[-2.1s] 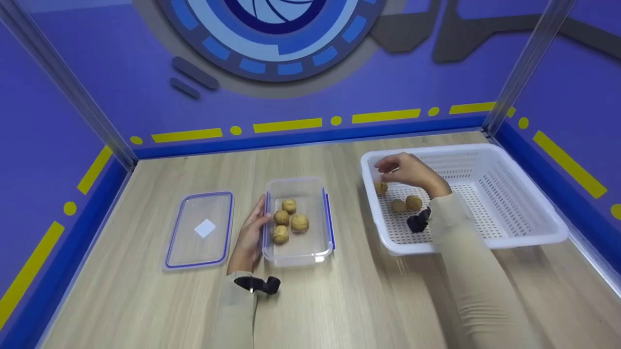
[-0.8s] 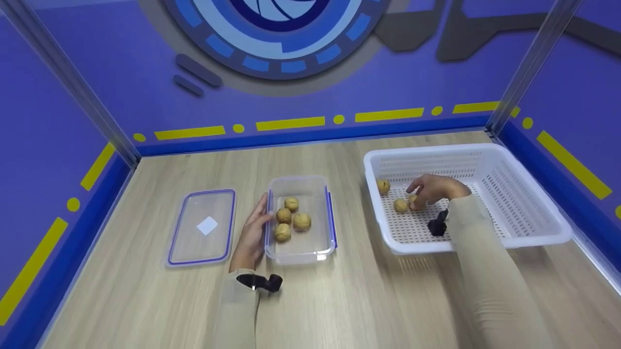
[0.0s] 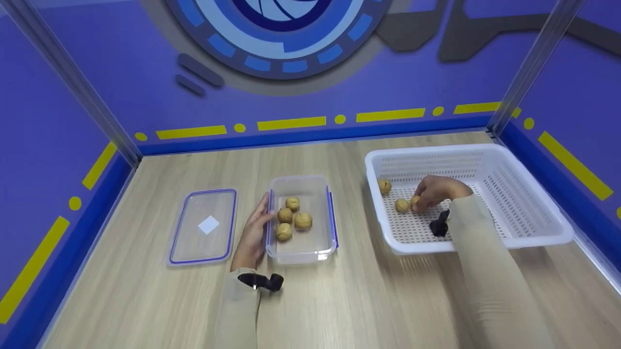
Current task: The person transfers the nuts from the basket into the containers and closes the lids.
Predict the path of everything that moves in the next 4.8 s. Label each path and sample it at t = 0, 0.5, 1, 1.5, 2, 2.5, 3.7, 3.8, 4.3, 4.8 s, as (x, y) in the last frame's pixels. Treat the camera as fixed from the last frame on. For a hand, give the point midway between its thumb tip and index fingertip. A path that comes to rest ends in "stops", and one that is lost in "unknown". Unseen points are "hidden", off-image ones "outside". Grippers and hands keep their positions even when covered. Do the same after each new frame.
light brown walnut: (416, 203) (416, 200) (418, 196) (414, 193) (410, 190) (402, 185) (353, 185) (349, 186) (328, 188) (314, 192)
right hand: (417, 209) (417, 207) (419, 204) (416, 201) (412, 197) (402, 193) (357, 192) (351, 193) (330, 196) (315, 198)

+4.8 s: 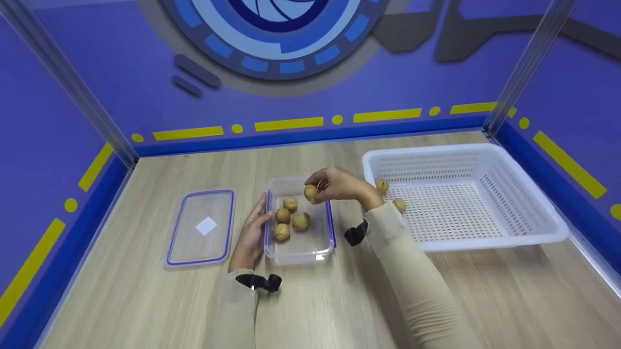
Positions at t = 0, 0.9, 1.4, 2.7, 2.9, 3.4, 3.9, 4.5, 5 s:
light brown walnut: (311, 192) (301, 194) (300, 198) (301, 209) stops
right hand: (313, 199) (305, 201) (305, 205) (304, 209) (304, 208) (304, 198) (320, 183) (346, 172) (367, 167)

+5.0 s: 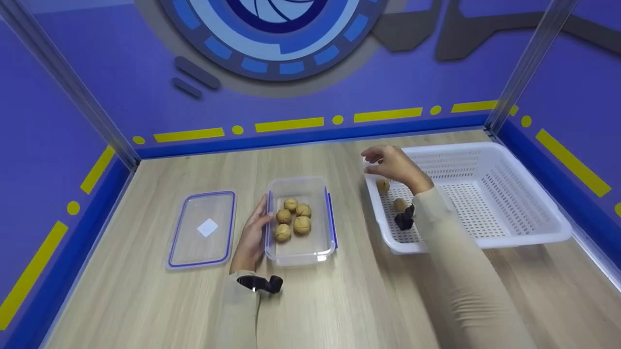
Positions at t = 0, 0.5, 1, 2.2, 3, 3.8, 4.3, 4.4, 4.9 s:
light brown walnut: (383, 185) (383, 185) (383, 185) (385, 196) (385, 191) (386, 182) (383, 171) (381, 170) (371, 166)
right hand: (367, 168) (378, 169) (382, 182) (387, 203) (387, 197) (389, 190) (385, 178) (383, 176) (372, 171)

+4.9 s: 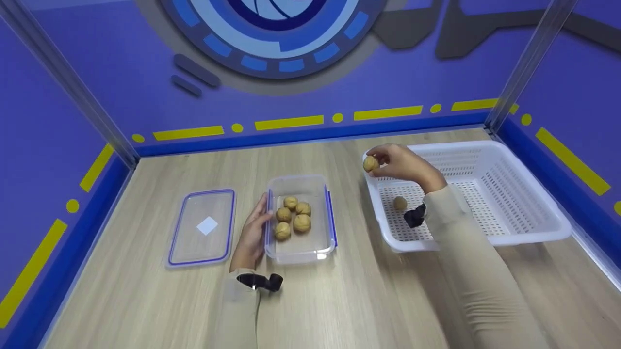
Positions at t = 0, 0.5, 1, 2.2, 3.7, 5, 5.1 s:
light brown walnut: (371, 164) (350, 167) (329, 175) (302, 204) hidden (311, 218) (311, 218)
right hand: (372, 169) (352, 173) (332, 182) (307, 211) (302, 228) (307, 220) (308, 217)

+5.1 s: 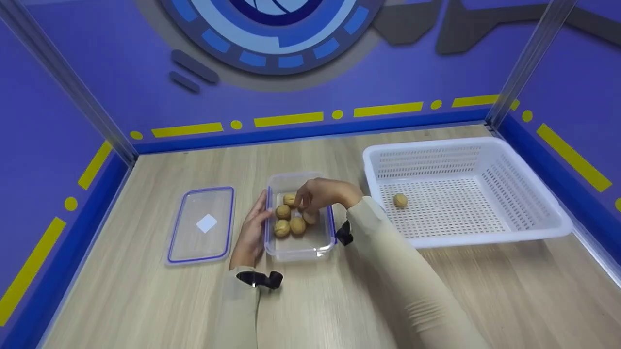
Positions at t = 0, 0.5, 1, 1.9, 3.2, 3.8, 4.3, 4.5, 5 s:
light brown walnut: (400, 201) (400, 201) (400, 201) (400, 201) (399, 199) (398, 196) (397, 188) (397, 185) (390, 176)
right hand: (308, 215) (320, 198) (341, 184) (383, 180) (403, 207) (401, 204) (398, 196) (398, 193) (392, 184)

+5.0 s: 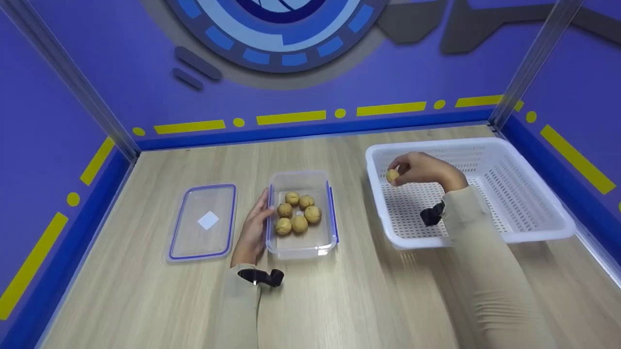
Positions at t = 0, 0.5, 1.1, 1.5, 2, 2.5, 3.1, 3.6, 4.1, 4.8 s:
light brown walnut: (393, 175) (385, 169) (362, 170) (344, 175) (319, 184) (305, 194) (298, 201) (298, 205) stops
right hand: (395, 183) (386, 176) (365, 177) (347, 182) (324, 192) (309, 200) (304, 205) stops

